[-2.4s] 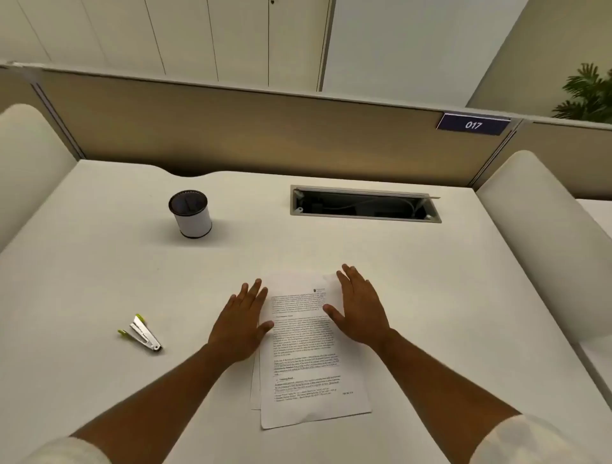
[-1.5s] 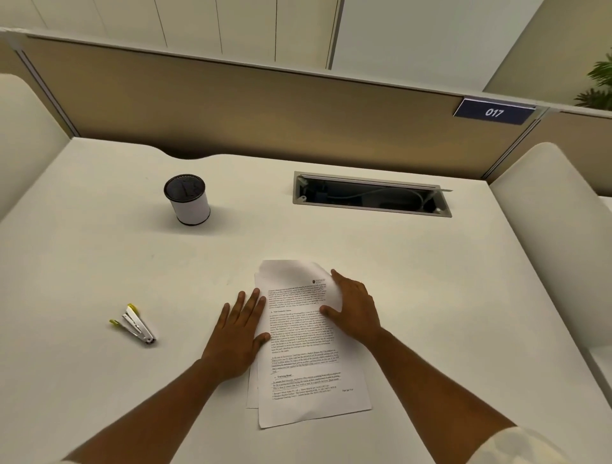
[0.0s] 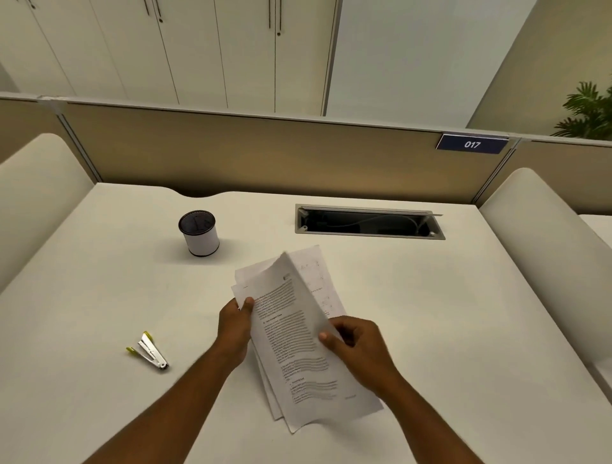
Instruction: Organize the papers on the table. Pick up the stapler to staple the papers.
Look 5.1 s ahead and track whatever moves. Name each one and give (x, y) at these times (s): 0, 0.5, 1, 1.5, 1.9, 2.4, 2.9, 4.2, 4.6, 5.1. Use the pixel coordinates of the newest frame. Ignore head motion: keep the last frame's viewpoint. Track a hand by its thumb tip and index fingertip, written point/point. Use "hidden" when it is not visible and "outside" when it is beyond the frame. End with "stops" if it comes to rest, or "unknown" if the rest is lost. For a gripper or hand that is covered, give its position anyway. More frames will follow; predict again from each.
stack of printed papers: (300, 339) (303, 333) (297, 336) (299, 341) (296, 338) (297, 352) (308, 308) (300, 418) (293, 420) (285, 422)
left hand: (251, 297)/(258, 299) (249, 292)/(256, 292) (246, 291)/(252, 291) (261, 287)/(268, 293) (261, 281)/(265, 283) (280, 284)/(281, 276) (274, 258)/(270, 245) (278, 354)/(271, 362) unknown
right hand: (321, 333)/(319, 329) (326, 311)/(334, 290) (331, 300)/(334, 289) (318, 299)/(319, 300) (346, 278)/(357, 272) (286, 285)/(295, 282) (302, 272)/(299, 269) (289, 335)/(285, 322) (182, 342)/(159, 338) (152, 355)/(152, 344)

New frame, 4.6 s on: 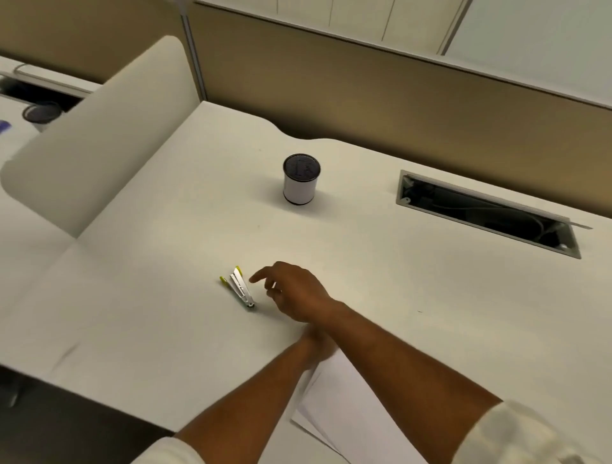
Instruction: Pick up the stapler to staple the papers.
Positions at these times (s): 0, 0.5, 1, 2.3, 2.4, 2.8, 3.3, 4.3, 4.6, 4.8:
stack of printed papers: (369, 401) (359, 400) (350, 398) (422, 399) (423, 401) (419, 402) (416, 405) (414, 421) stops
small silver and yellow stapler: (238, 289) (243, 287) (305, 270) (422, 358) (425, 357) (427, 354) (433, 352) (436, 354) stops
right hand: (274, 290)/(254, 280) (243, 292)/(244, 282) (305, 275)/(298, 261) (419, 349)/(418, 338) (422, 348)/(420, 338) (426, 347)/(422, 338) (435, 345)/(422, 337) (433, 350)/(428, 342) (432, 351)/(428, 340) (431, 356)/(428, 339)

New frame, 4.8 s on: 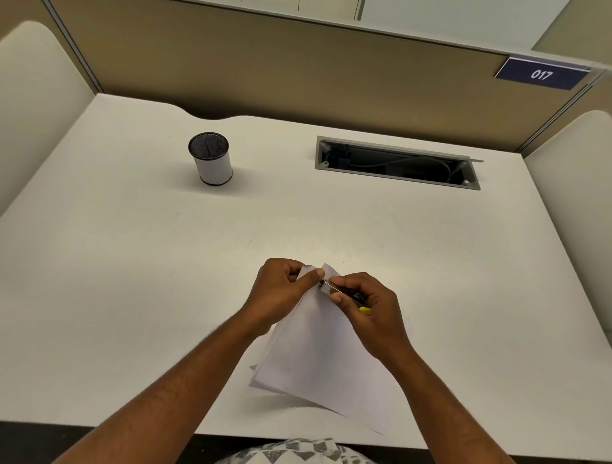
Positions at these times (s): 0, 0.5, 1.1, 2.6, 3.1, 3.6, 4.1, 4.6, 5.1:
stack of printed papers: (329, 349) (329, 354) (334, 338) (342, 331) (345, 324) (346, 322) (347, 328) (356, 331) (341, 330)
small silver and yellow stapler: (344, 295) (340, 295) (349, 286) (348, 290) (351, 290) (351, 290) (354, 296) (369, 281) (364, 270)
left hand: (322, 267)/(320, 280) (318, 267)/(317, 285) (321, 265)/(320, 274) (321, 272)/(324, 277) (323, 272)/(325, 275) (324, 275)/(325, 276) (324, 276)/(327, 273) (324, 271)/(326, 269) (319, 265)/(323, 265)
right hand: (335, 293)/(334, 280) (331, 294)/(332, 282) (342, 283)/(341, 272) (343, 280)/(337, 275) (349, 277)/(343, 273) (350, 280)/(342, 275) (355, 276)/(339, 283) (370, 261)/(355, 270) (339, 279)/(348, 261)

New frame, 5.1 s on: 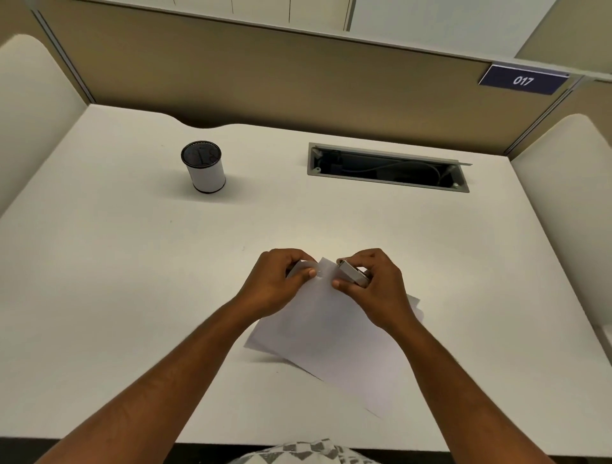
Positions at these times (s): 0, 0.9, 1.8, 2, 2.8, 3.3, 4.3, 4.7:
stack of printed papers: (335, 333) (341, 277) (344, 298) (343, 297) (349, 299) (351, 299) (354, 298) (354, 291)
small silver and yellow stapler: (356, 273) (326, 330) (316, 335) (317, 334) (315, 328) (319, 327) (324, 328) (324, 326)
left hand: (312, 269)/(315, 269) (291, 295)/(296, 288) (284, 330)/(287, 324) (285, 329)/(286, 326) (289, 327)/(286, 325) (292, 327)/(290, 324) (294, 318)/(286, 324) (297, 315)/(288, 320)
right hand: (332, 282)/(340, 264) (323, 317)/(323, 319) (313, 339)/(307, 326) (314, 335)/(307, 324) (313, 327)/(304, 320) (315, 326)/(309, 317) (319, 324)/(315, 316) (320, 323)/(317, 313)

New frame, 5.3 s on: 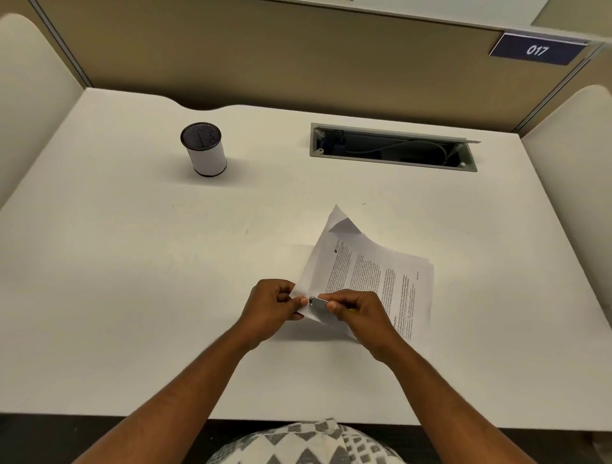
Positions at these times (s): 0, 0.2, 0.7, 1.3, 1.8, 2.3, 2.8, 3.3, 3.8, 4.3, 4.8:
stack of printed papers: (369, 283) (367, 289) (369, 288) (371, 300) (369, 288) (371, 292) (372, 291) (371, 293) (372, 299) (362, 305) (357, 307)
small silver and yellow stapler: (329, 306) (330, 307) (333, 308) (330, 312) (337, 308) (338, 298) (330, 295) (325, 296) (320, 297) (306, 231) (302, 218)
left hand: (304, 301)/(305, 298) (307, 299)/(307, 295) (311, 296)/(309, 294) (310, 297)/(309, 295) (307, 295)/(307, 296) (311, 297)/(311, 298) (309, 297)/(309, 297) (308, 300)/(307, 300) (306, 302)/(306, 308) (294, 297)/(287, 302) (290, 298)/(283, 304)
right hand: (329, 304)/(321, 296) (331, 305)/(323, 296) (331, 303)/(324, 296) (330, 303)/(321, 302) (337, 297)/(326, 296) (320, 294)/(331, 312) (315, 299)/(320, 311) (310, 297)/(322, 308) (310, 300)/(318, 307) (299, 239)/(306, 250) (293, 224)/(296, 236)

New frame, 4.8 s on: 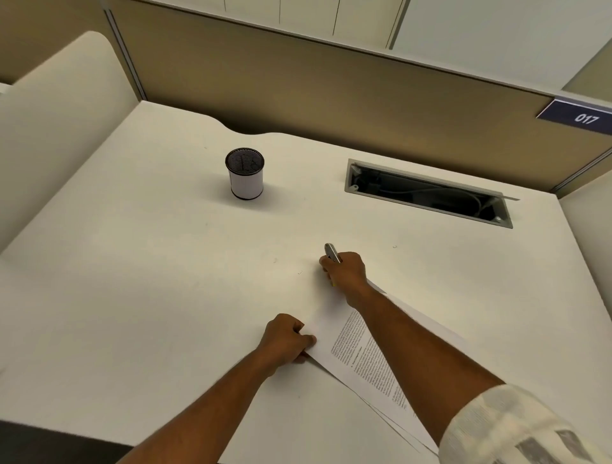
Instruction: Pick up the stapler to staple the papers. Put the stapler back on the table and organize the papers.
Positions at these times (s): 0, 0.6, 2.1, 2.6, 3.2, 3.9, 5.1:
stack of printed papers: (382, 359) (386, 358) (357, 341) (386, 271) (378, 274) (407, 351) (410, 370)
small silver and yellow stapler: (334, 255) (374, 250) hidden hidden hidden (382, 256) hidden
left hand: (313, 338)/(304, 343) (308, 327)/(305, 325) (326, 291)/(328, 286) (331, 249)/(335, 234) (333, 263)/(336, 246) (284, 304)/(289, 298) (263, 305)/(257, 277)
right hand: (324, 260)/(326, 273) (377, 255)/(375, 256) (404, 297)/(402, 291) (443, 276)/(445, 256) (407, 287)/(423, 271) (446, 348)/(445, 337) (368, 242)/(382, 247)

